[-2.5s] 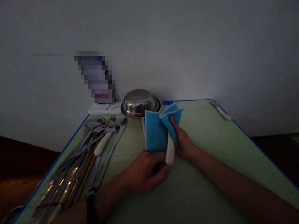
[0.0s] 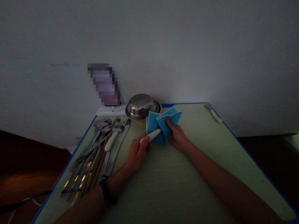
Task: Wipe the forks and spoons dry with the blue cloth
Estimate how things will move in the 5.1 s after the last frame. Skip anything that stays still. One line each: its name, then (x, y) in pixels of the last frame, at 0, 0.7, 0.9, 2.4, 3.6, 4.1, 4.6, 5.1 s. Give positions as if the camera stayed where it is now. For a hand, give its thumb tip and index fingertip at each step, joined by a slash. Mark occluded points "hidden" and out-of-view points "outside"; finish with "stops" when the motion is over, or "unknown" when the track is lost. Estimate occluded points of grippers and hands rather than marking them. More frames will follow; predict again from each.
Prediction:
white-handled fork: (157, 132) (157, 134) (157, 133) (160, 132) (168, 137) (165, 135) (165, 134) (162, 131)
left hand: (147, 136)/(149, 148) (153, 139)/(150, 148) (152, 138)/(149, 149) (152, 144)/(152, 136) (162, 153)/(162, 150) (164, 153)/(160, 149) (159, 149)/(158, 146) (152, 143)/(155, 140)

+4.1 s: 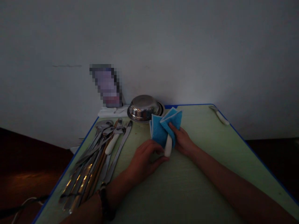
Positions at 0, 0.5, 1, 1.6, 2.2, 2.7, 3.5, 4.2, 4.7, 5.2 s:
blue cloth: (165, 128) (165, 128) (167, 128) (167, 129) (164, 128) (162, 134) (168, 148) (165, 150) (170, 141) (164, 134)
white-handled fork: (169, 139) (168, 137) (165, 134) (171, 137) (168, 138) (158, 135) (158, 145) (153, 144) (162, 142) (160, 143)
left hand: (167, 158)/(162, 154) (162, 153)/(161, 150) (155, 147)/(158, 144) (165, 158)/(169, 152) (165, 156)/(165, 150) (141, 139)/(145, 132) (153, 147)/(152, 144) (152, 145)/(148, 143) (159, 150)/(155, 147) (160, 155)/(163, 152)
right hand: (170, 123)/(165, 124) (170, 122)/(165, 123) (170, 123)/(165, 123) (173, 119)/(165, 123) (168, 125)/(164, 125) (166, 131)/(163, 128) (170, 143)/(164, 139) (165, 137)/(163, 140) (171, 125)/(167, 129) (166, 132)/(164, 128)

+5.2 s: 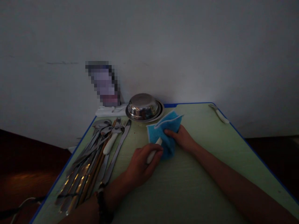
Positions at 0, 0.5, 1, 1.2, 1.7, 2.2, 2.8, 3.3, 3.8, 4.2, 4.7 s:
blue cloth: (164, 134) (162, 135) (166, 127) (163, 129) (166, 128) stops
white-handled fork: (159, 142) (163, 147) (168, 138) (167, 138) (170, 138) (168, 138) (170, 137) (169, 137) (169, 139) stops
left hand: (160, 155)/(163, 152) (166, 161)/(169, 160) (166, 165)/(173, 156) (167, 164)/(175, 156) (168, 165)/(176, 156) (166, 159)/(173, 152) (167, 162)/(174, 156) (167, 161)/(173, 155) (168, 163)/(175, 157) stops
right hand: (165, 132)/(163, 127) (167, 136)/(163, 126) (173, 119)/(171, 120) (170, 123)/(167, 123) (174, 119)/(170, 123) (169, 124)/(166, 122) (177, 116)/(173, 120) (173, 118)/(168, 122) (170, 122)/(166, 122) stops

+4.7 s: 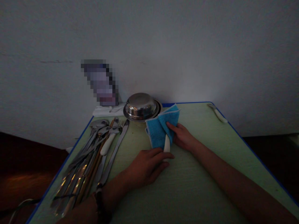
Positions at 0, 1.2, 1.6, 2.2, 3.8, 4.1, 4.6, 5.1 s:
blue cloth: (162, 127) (163, 127) (161, 128) (166, 124) (163, 126) (164, 126) (169, 124) (169, 124)
white-handled fork: (167, 139) (166, 141) (161, 137) (163, 139) (161, 134) (160, 134) (162, 136) (162, 136)
left hand: (166, 164)/(173, 158) (166, 162)/(169, 163) (154, 150)/(160, 150) (162, 149)/(159, 150) stops
right hand: (167, 123)/(163, 123) (170, 119)/(164, 121) (166, 126)/(163, 124) (174, 116)/(169, 116) (171, 122)/(168, 122) (176, 118)/(165, 119) (181, 116)/(171, 114) (178, 115)/(168, 115)

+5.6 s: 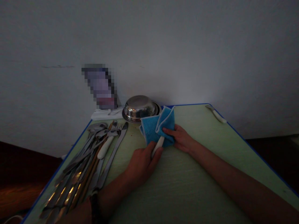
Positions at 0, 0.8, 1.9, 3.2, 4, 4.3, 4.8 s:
left hand: (161, 149)/(159, 153) (162, 148)/(161, 152) (161, 148)/(160, 154) (159, 150)/(157, 163) (159, 150)/(157, 162) (161, 153)/(159, 162) (164, 156)/(161, 164)
right hand: (163, 129)/(161, 127) (168, 121)/(163, 126) (176, 115)/(166, 123) (167, 120)/(164, 125) (173, 117)/(166, 120) (171, 120)/(166, 121) (173, 123)/(169, 123)

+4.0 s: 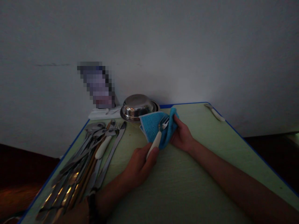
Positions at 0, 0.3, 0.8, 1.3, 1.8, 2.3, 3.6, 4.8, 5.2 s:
blue cloth: (159, 128) (159, 129) (161, 129) (160, 130) (163, 123) (158, 125) hidden (157, 124) (156, 122)
left hand: (157, 149)/(155, 161) (160, 152)/(157, 161) (162, 155)/(159, 163) (163, 156)/(160, 163) (156, 146)/(155, 158) (160, 148)/(157, 157) (161, 151)/(159, 158) (159, 148)/(156, 161) (158, 143)/(158, 159)
right hand: (172, 116)/(165, 119) (170, 119)/(165, 120) (171, 122)/(168, 122) (171, 122)/(168, 122) (174, 116)/(168, 115) (169, 124)/(162, 123) unknown

